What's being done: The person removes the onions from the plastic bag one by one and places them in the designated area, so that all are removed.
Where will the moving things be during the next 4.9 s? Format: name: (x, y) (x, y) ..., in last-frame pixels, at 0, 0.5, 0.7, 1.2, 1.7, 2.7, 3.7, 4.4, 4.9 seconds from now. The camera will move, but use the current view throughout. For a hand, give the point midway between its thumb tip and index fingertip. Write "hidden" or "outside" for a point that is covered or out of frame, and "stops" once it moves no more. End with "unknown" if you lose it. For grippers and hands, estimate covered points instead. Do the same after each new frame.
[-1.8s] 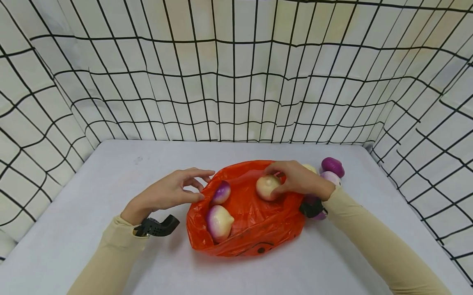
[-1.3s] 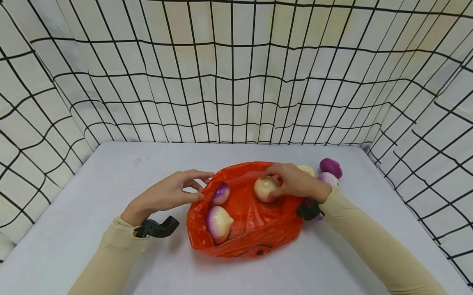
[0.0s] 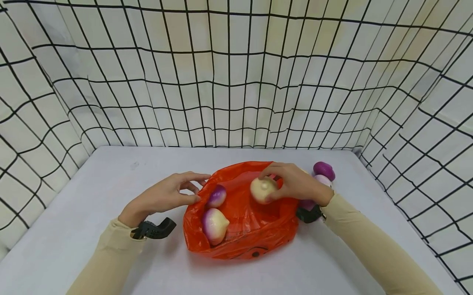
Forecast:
cream onion with a purple tinge: (263, 189) (271, 186) (276, 184) (288, 178) (305, 173) (332, 173) (343, 178) (348, 180) (348, 183)
right hand: (252, 189) (260, 185) (266, 183) (279, 177) (295, 170) (322, 172) (334, 176) (339, 177) (338, 181)

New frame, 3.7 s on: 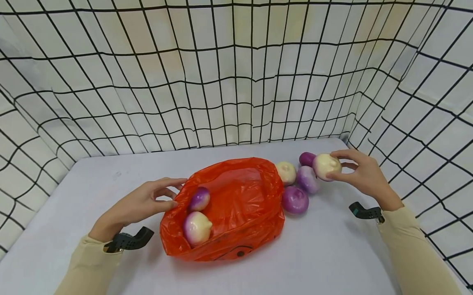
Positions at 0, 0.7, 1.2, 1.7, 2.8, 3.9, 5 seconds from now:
cream onion with a purple tinge: (327, 167) (333, 169) (333, 172) (332, 175) (331, 177) stops
right hand: (318, 166) (323, 167) (323, 170) (323, 173) (324, 172) (311, 168) (261, 169)

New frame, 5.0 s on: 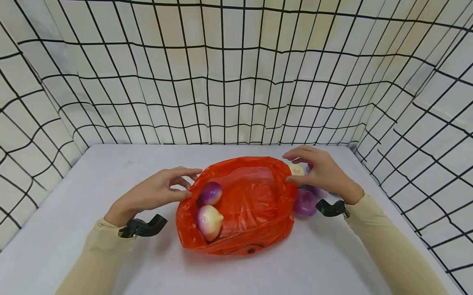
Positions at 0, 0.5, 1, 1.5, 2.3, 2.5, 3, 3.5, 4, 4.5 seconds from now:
right hand: (276, 169) (256, 170) (234, 177) (223, 189) (207, 193) (205, 193) (201, 192) (200, 195) (202, 193) (211, 195)

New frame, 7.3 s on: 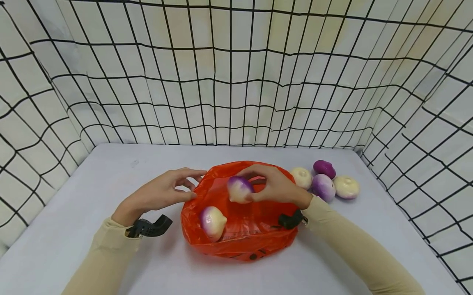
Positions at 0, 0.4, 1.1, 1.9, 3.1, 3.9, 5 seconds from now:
purple and white onion: (240, 189) (249, 185) (268, 180) (290, 177) (319, 184) (335, 193) (338, 210)
right hand: (232, 187) (243, 182) (262, 176) (282, 174) (313, 180) (329, 188) (332, 203)

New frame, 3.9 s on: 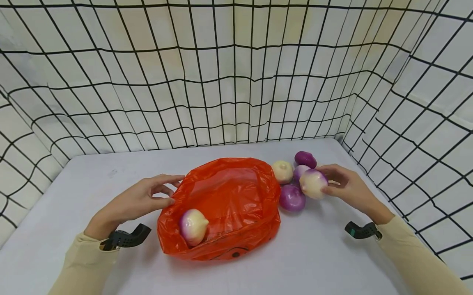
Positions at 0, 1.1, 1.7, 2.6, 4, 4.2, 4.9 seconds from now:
purple and white onion: (313, 184) (319, 200) stops
right hand: (309, 178) (313, 193) (317, 195) (321, 189) (286, 173) (277, 172) (247, 167)

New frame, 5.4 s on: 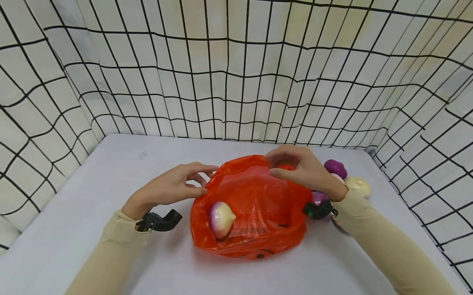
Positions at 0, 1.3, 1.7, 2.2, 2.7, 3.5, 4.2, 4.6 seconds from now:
pointed cream and purple onion: (222, 219) (222, 219) (220, 221) (220, 223) (221, 223) (230, 218) (246, 203) (258, 197)
right hand: (259, 167) (215, 212) (212, 220) (209, 224) (210, 224) (220, 217) (237, 203) (248, 196)

